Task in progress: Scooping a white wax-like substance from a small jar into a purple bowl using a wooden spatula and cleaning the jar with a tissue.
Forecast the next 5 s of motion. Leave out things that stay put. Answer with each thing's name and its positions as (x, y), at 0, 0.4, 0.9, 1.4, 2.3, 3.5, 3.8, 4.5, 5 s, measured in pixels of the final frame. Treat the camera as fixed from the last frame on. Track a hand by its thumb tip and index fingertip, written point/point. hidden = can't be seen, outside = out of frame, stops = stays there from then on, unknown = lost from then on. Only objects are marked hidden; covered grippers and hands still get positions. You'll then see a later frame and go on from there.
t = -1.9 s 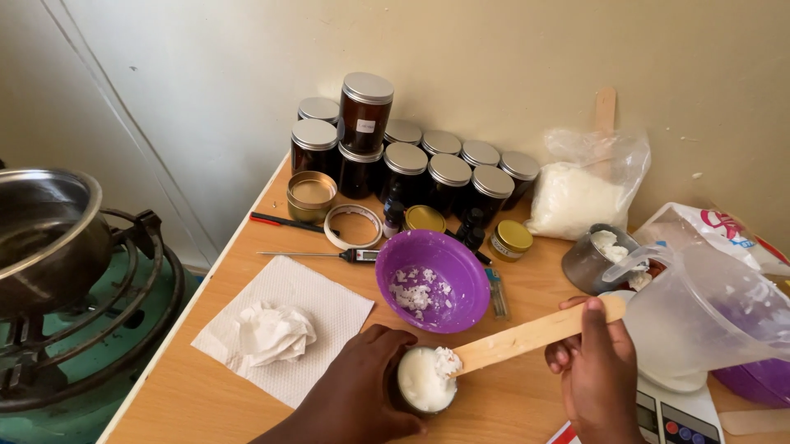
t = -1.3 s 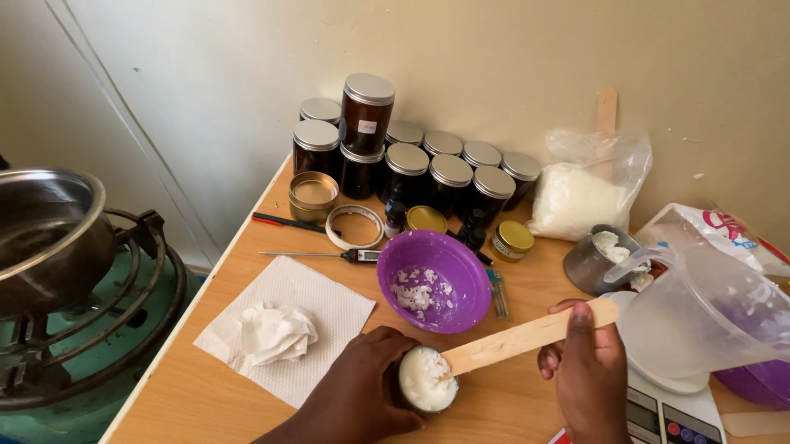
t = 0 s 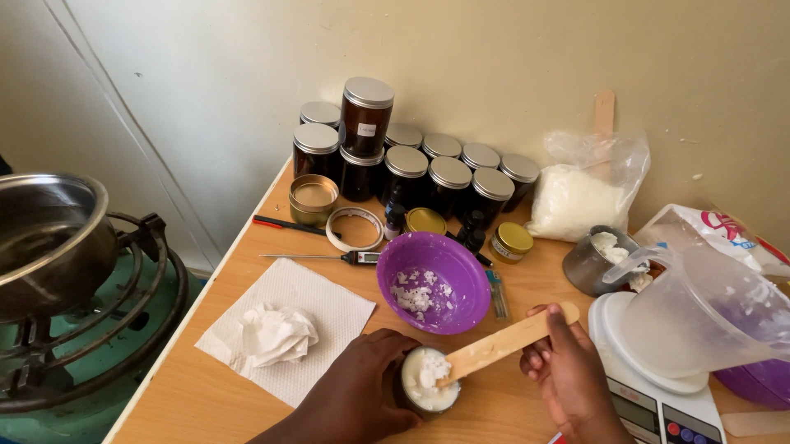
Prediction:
wooden spatula: (506, 342) (534, 295) (500, 305) (513, 294) (528, 297) (535, 335) (542, 339) (527, 339) (527, 341)
left hand: (417, 426)/(429, 356) (430, 402)/(417, 341) (416, 364)/(412, 314) (415, 360)/(411, 314) (409, 352)/(409, 313) (428, 434)/(429, 353) (425, 426)/(427, 354) (425, 425)/(420, 347) (428, 430)/(423, 349)
right hand: (553, 306)/(532, 318) (593, 300)/(563, 286) (544, 313)/(527, 306) (566, 304)/(542, 301) (586, 296)/(569, 301) (598, 301)/(572, 303) (604, 305)/(581, 311) (566, 321)/(549, 316) (539, 332)/(519, 327)

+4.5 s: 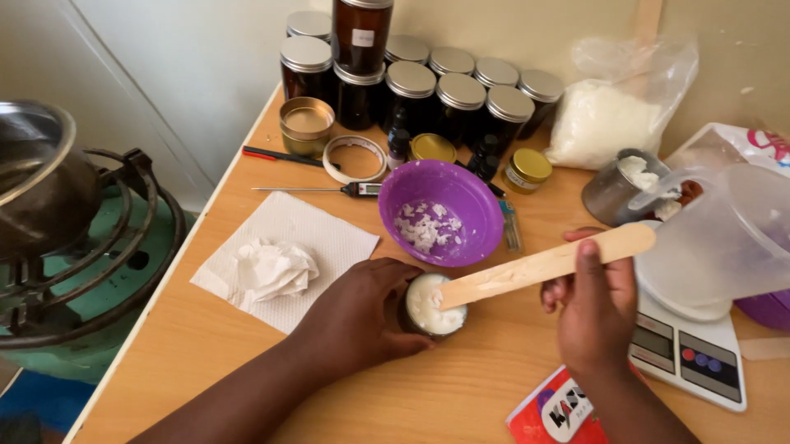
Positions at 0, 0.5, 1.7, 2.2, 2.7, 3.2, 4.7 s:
wooden spatula: (543, 266) (543, 268) (584, 270) (562, 261) (536, 260) (579, 274) (577, 272)
right hand: (589, 246)/(568, 242) (558, 259)/(535, 255) (586, 265)/(567, 255) (569, 252)/(553, 249) (556, 247)/(534, 247) (579, 267)/(560, 258) (579, 265)/(556, 259)

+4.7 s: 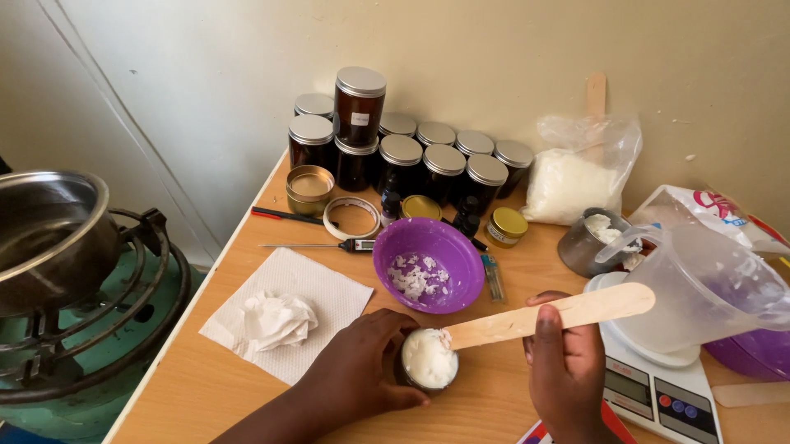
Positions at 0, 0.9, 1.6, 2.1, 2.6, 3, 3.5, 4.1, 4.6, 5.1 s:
wooden spatula: (547, 318) (524, 308) (491, 311) (534, 313) (509, 313) (491, 312) (534, 319) (521, 316) stops
left hand: (424, 407)/(420, 332) (419, 405)/(432, 336) (416, 408)/(434, 334) (419, 411)/(426, 340) (419, 412)/(427, 344) (419, 410)/(426, 344) (424, 417)/(423, 339) (420, 345)/(423, 315) (422, 356)/(434, 342) (432, 365)/(427, 343)
right hand: (547, 312)/(528, 307) (534, 297)/(516, 298) (511, 294)/(498, 298) (543, 300)/(523, 301) (524, 299)/(507, 301) (506, 295)/(494, 305) (537, 314)/(519, 310) (533, 307)/(513, 305) stops

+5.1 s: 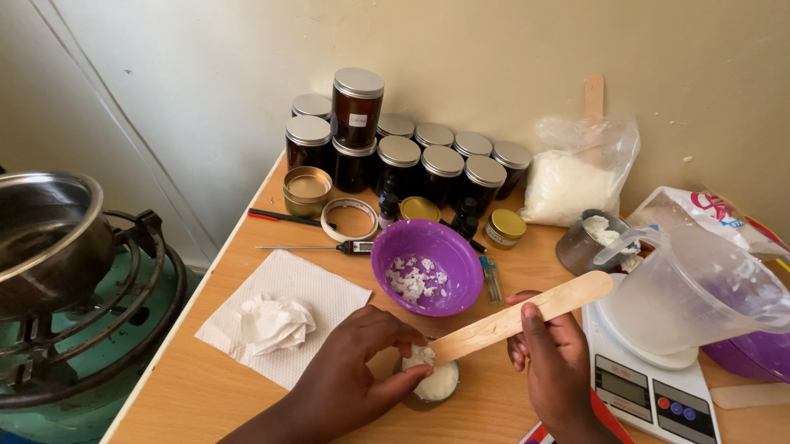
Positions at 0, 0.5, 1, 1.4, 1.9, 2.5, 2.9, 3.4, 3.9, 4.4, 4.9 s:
wooden spatula: (518, 318) (517, 321) (529, 322) (536, 322) (515, 317) (494, 316) (490, 316) (523, 320) (523, 317) (502, 314) (502, 316)
left hand: (431, 369)/(427, 347) (430, 420)/(409, 348) (419, 415)/(418, 344) (423, 421)/(421, 345) (427, 423)/(424, 351) (424, 422)/(423, 348) (427, 421)/(429, 350) (422, 426)/(420, 333) (419, 417)/(431, 341) (419, 418)/(427, 344) (410, 409)/(419, 320)
right hand: (529, 308)/(508, 305) (575, 300)/(506, 296) (564, 299)/(539, 294) (563, 304)/(546, 304) (548, 295)/(527, 298) (527, 292)/(507, 298) (523, 291)/(504, 299) (551, 298)/(526, 303) (553, 298)/(529, 301) (537, 291)/(513, 298) (534, 294)/(512, 302)

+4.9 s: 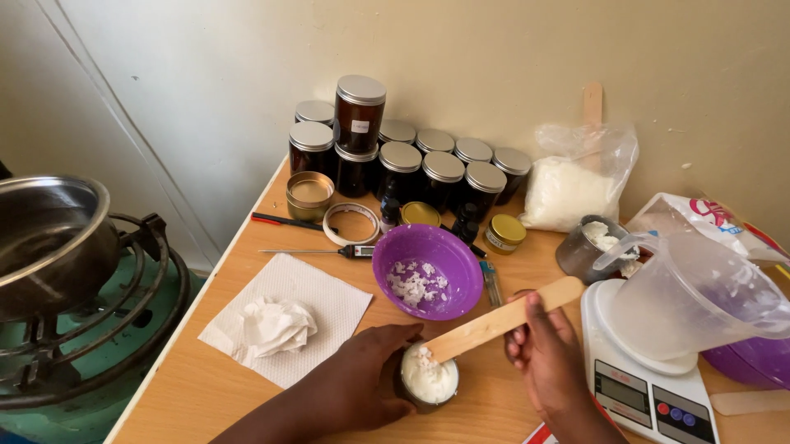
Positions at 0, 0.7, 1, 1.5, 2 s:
wooden spatula: (502, 321) (510, 322) (499, 321) (481, 322) (507, 325)
left hand: (411, 412)/(420, 323) (419, 421)/(426, 351) (419, 421)/(429, 355) (414, 416)/(436, 348) (417, 441)/(414, 334)
right hand: (534, 299)/(512, 307) (544, 299)/(521, 308) (532, 297)/(509, 305) (512, 298)/(491, 308) (538, 301)/(515, 309)

